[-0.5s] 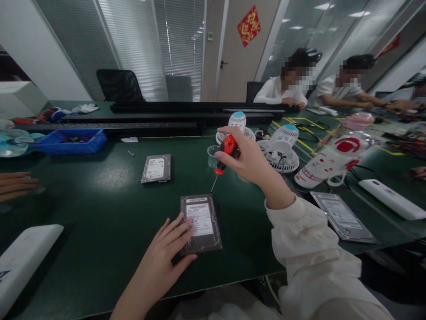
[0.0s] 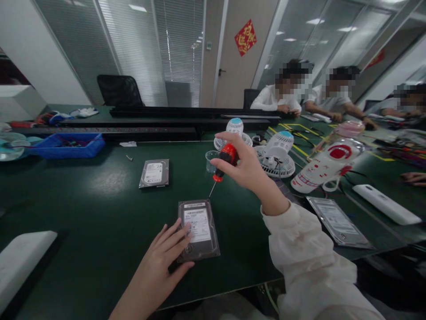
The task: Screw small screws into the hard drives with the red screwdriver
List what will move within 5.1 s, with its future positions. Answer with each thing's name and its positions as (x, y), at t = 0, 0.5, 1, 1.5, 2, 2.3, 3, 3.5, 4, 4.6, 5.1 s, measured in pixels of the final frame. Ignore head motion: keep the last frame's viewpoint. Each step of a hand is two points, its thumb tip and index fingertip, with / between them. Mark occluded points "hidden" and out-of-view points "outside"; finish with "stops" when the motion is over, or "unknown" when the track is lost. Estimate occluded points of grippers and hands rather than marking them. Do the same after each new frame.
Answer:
right hand: (210, 160)/(213, 141) (213, 160)/(216, 145) (213, 157)/(214, 145) (215, 159)/(215, 146) (216, 156)/(224, 152) (216, 154)/(217, 140) (213, 161)/(218, 151) (221, 160)/(211, 142) (216, 158)/(216, 141) (226, 161)/(214, 147) (225, 158)/(217, 148)

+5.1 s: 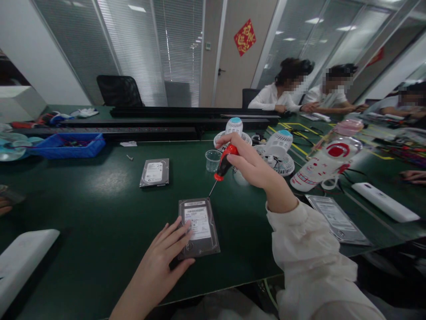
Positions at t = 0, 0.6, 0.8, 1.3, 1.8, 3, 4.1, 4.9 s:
right hand: (224, 156)/(217, 147) (227, 159)/(219, 149) (220, 157)/(220, 146) (224, 160)/(211, 144) (223, 156)/(213, 146) (216, 162)/(215, 147) (223, 159)/(213, 147) (213, 161)/(218, 152)

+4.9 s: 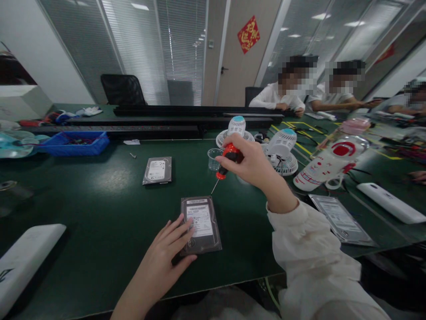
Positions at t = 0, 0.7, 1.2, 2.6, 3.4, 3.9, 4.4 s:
red and black screwdriver: (224, 167) (222, 165) (222, 169) (231, 202) stops
right hand: (216, 159)/(221, 150) (222, 158)/(216, 145) (215, 162)/(218, 152) (236, 185)/(237, 182) (226, 171)/(229, 165) unknown

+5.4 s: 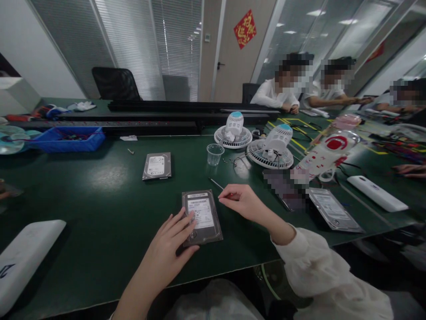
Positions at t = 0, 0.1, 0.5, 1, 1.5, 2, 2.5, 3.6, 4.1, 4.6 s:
small screw: (218, 198) (215, 207) (214, 211) stops
right hand: (218, 199)/(218, 201) (216, 207)/(215, 210) (215, 212)/(212, 214) (216, 212)/(211, 214) (215, 211)/(214, 215) (215, 211)/(214, 216) (216, 211)/(213, 216) (216, 214)/(214, 219) (217, 212)/(214, 215) (215, 211)/(213, 216)

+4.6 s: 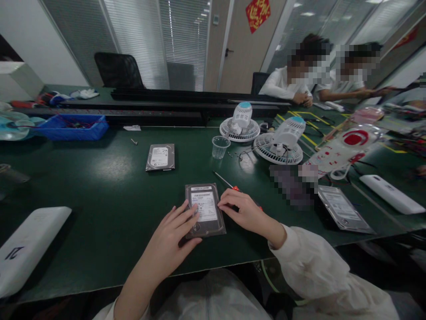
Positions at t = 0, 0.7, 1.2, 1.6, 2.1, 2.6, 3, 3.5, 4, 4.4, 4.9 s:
red and black screwdriver: (238, 189) (238, 189) (238, 189) (238, 189) (239, 195) (246, 191) (294, 164) (289, 171) (259, 179) (254, 179) (253, 177)
right hand: (219, 205)/(217, 209) (218, 204)/(219, 210) (219, 204)/(218, 210) (218, 205)/(219, 210) (232, 198)/(229, 198) (250, 196)/(258, 190) (300, 165)/(332, 152) (299, 168)/(325, 151) (263, 177)/(277, 155) (257, 177)/(270, 155) (258, 176)/(270, 154)

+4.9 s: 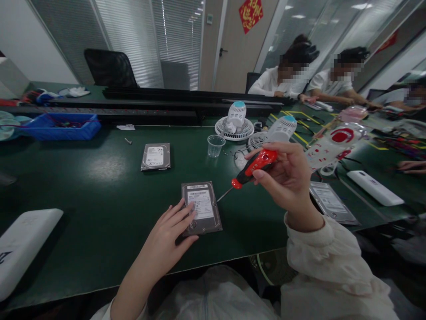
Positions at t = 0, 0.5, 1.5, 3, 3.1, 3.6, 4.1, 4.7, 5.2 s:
red and black screwdriver: (247, 172) (244, 173) (237, 175) (233, 176) (236, 178) (234, 176) stops
right hand: (251, 172)/(263, 151) (250, 175)/(253, 151) (238, 174)/(234, 157) (234, 166)/(223, 147) (226, 168)/(225, 147) (226, 168)/(229, 157) (226, 169)/(225, 153) (228, 170)/(223, 146) (226, 170)/(223, 147)

